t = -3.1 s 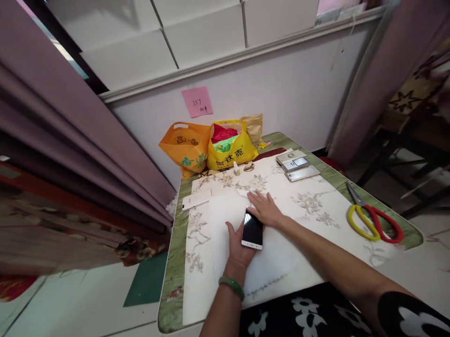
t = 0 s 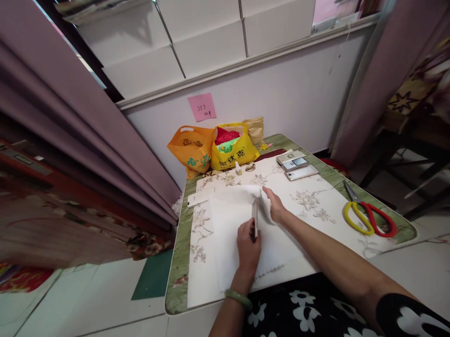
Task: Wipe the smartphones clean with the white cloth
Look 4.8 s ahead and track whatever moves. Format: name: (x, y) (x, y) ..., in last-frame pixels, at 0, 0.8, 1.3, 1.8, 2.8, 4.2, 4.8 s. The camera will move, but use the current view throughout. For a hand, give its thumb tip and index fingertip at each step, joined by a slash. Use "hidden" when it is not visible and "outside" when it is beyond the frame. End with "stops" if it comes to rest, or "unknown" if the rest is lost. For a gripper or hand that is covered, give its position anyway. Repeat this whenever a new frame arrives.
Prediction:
gold smartphone with white front: (255, 220) (251, 222) (242, 220) (244, 222) (250, 221) (251, 216) (249, 215)
white cloth with zigzag edge: (264, 239) (263, 242) (259, 244) (260, 239) (263, 232) (264, 219) (258, 224)
left hand: (259, 233)/(254, 221) (252, 231)/(254, 225) (245, 228)/(244, 227) (246, 226)/(232, 220) (248, 228)/(243, 221) (252, 217)/(254, 213) (250, 215)/(252, 213)
right hand: (265, 188)/(256, 193) (244, 195)/(240, 196) (246, 203)/(244, 206) (253, 184)/(251, 192) (277, 171)/(273, 169) (258, 199)/(256, 200) (254, 202)/(251, 204)

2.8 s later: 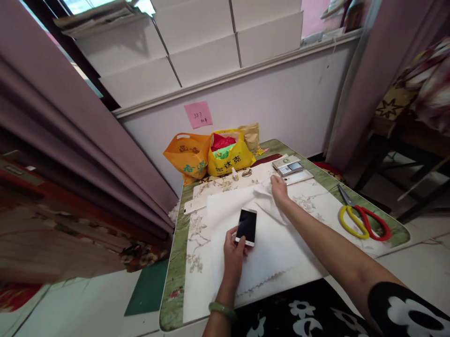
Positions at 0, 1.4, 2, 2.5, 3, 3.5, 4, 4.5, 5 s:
gold smartphone with white front: (247, 227) (248, 222) (246, 221) (248, 212) (249, 216) (248, 211) (244, 208) (246, 207) (249, 214)
white cloth with zigzag edge: (260, 239) (261, 226) (255, 230) (267, 229) (269, 227) (265, 222) (250, 229) (250, 231) (257, 225)
left hand: (245, 236)/(240, 228) (249, 224)/(251, 219) (247, 222)/(249, 219) (242, 217)/(242, 217) (251, 234)/(240, 216) (246, 227)/(247, 222) (243, 228)/(244, 223) (243, 228)/(245, 223) (243, 233)/(245, 224)
right hand: (272, 176)/(269, 174) (255, 205)/(252, 206) (251, 209)/(248, 210) (271, 180)/(271, 185) (295, 212)/(306, 216) (296, 219)/(300, 220) (243, 217)/(238, 216) (242, 211)/(241, 214) (265, 197)/(265, 199)

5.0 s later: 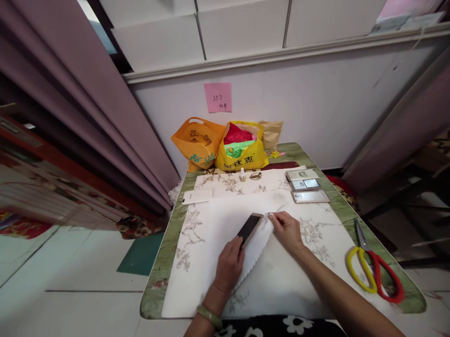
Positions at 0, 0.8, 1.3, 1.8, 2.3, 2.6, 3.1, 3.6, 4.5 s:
gold smartphone with white front: (249, 229) (248, 233) (249, 229) (257, 231) (252, 228) (246, 229) (249, 228) (248, 246) (256, 230)
white cloth with zigzag edge: (255, 243) (251, 247) (257, 242) (263, 242) (263, 242) (259, 251) (265, 246) (253, 245) (258, 249)
left hand: (239, 248)/(243, 239) (235, 248)/(235, 239) (242, 236)/(247, 231) (256, 233)/(262, 229) (241, 239)/(249, 232) (238, 244)/(233, 229) (241, 242)/(235, 227) (246, 252)/(250, 244) (245, 250)/(256, 243)
right hand: (271, 216)/(270, 216) (263, 220)/(259, 221) (290, 212)/(285, 212) (269, 219)/(265, 218) (298, 225)/(294, 226) (291, 263)/(286, 267) (311, 258)/(314, 262) (252, 235)/(251, 236) (282, 231)/(285, 222)

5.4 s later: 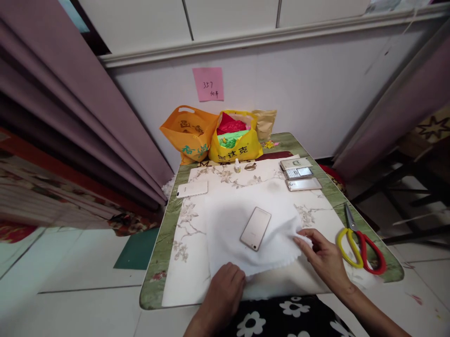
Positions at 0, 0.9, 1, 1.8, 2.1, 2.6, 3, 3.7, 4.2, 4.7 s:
gold smartphone with white front: (255, 228) hidden hidden (250, 224) (250, 226) (255, 226) (251, 220) (246, 221) stops
white cloth with zigzag edge: (259, 239) (247, 240) (247, 242) (254, 239) (255, 238) (260, 244) (258, 238) (253, 238) (253, 239) (255, 245)
left hand: (240, 281)/(243, 286) (228, 253)/(233, 247) (227, 252)/(232, 248) (238, 237)/(242, 233) (244, 243)/(244, 235) (249, 247)/(248, 232) (245, 236)/(236, 217) (241, 237)/(233, 215) (240, 239)/(232, 215) (245, 236)/(233, 216)
right hand: (297, 241)/(301, 236) (252, 239)/(252, 217) (252, 243)/(251, 220) (265, 237)/(259, 223) (263, 235)/(261, 229) (269, 228)/(266, 218) (272, 213)/(268, 210) (249, 227)/(248, 210) (250, 223)/(250, 206) (254, 231)/(257, 210)

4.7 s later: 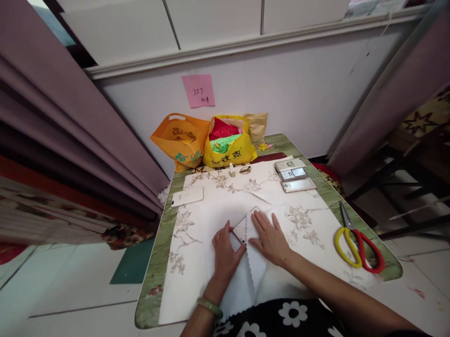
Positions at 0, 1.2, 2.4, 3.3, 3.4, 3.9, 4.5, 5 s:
gold smartphone with white front: (241, 229) (240, 232) (246, 224) (248, 225) (252, 230) (242, 241) (249, 236) (251, 225)
white cloth with zigzag edge: (253, 251) (247, 247) (251, 245) (254, 245) (256, 245) (253, 254) (253, 250) (256, 241)
left hand: (243, 242)/(229, 222) (240, 243)/(229, 222) (240, 242)/(233, 225) (239, 242)/(236, 230) (241, 244)/(238, 233) (241, 247)/(245, 241) (242, 244)/(245, 242) (254, 229)/(251, 236)
right hand: (252, 237)/(254, 214) (245, 235)/(243, 215) (255, 223)/(254, 209) (267, 223)/(264, 217) (273, 223)/(271, 217) (249, 240)/(243, 229) (266, 225)/(262, 209) (265, 221)/(257, 211)

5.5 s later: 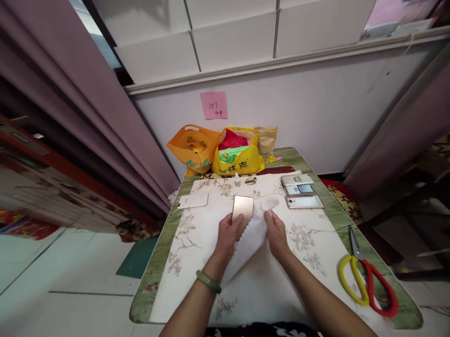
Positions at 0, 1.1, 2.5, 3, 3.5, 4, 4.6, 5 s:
gold smartphone with white front: (243, 212) (239, 232) (250, 246) (251, 253) (253, 236) (245, 227) (244, 225) (252, 253)
white cloth with zigzag edge: (247, 239) (255, 249) (258, 270) (259, 267) (255, 270) (252, 272) (252, 270) (245, 280)
left hand: (244, 214)/(244, 217) (234, 223)/(238, 225) (252, 238)/(255, 241) (256, 241)/(256, 252) (252, 229)/(250, 240) (240, 221)/(240, 233) (240, 229)/(243, 232) (251, 245)/(247, 238)
right hand: (267, 212)/(262, 216) (286, 246)/(284, 239) (269, 237)/(267, 236) (269, 226)/(262, 232) (261, 232)/(255, 239) (258, 238)/(252, 243) (262, 236)/(253, 237) (267, 240)/(267, 247)

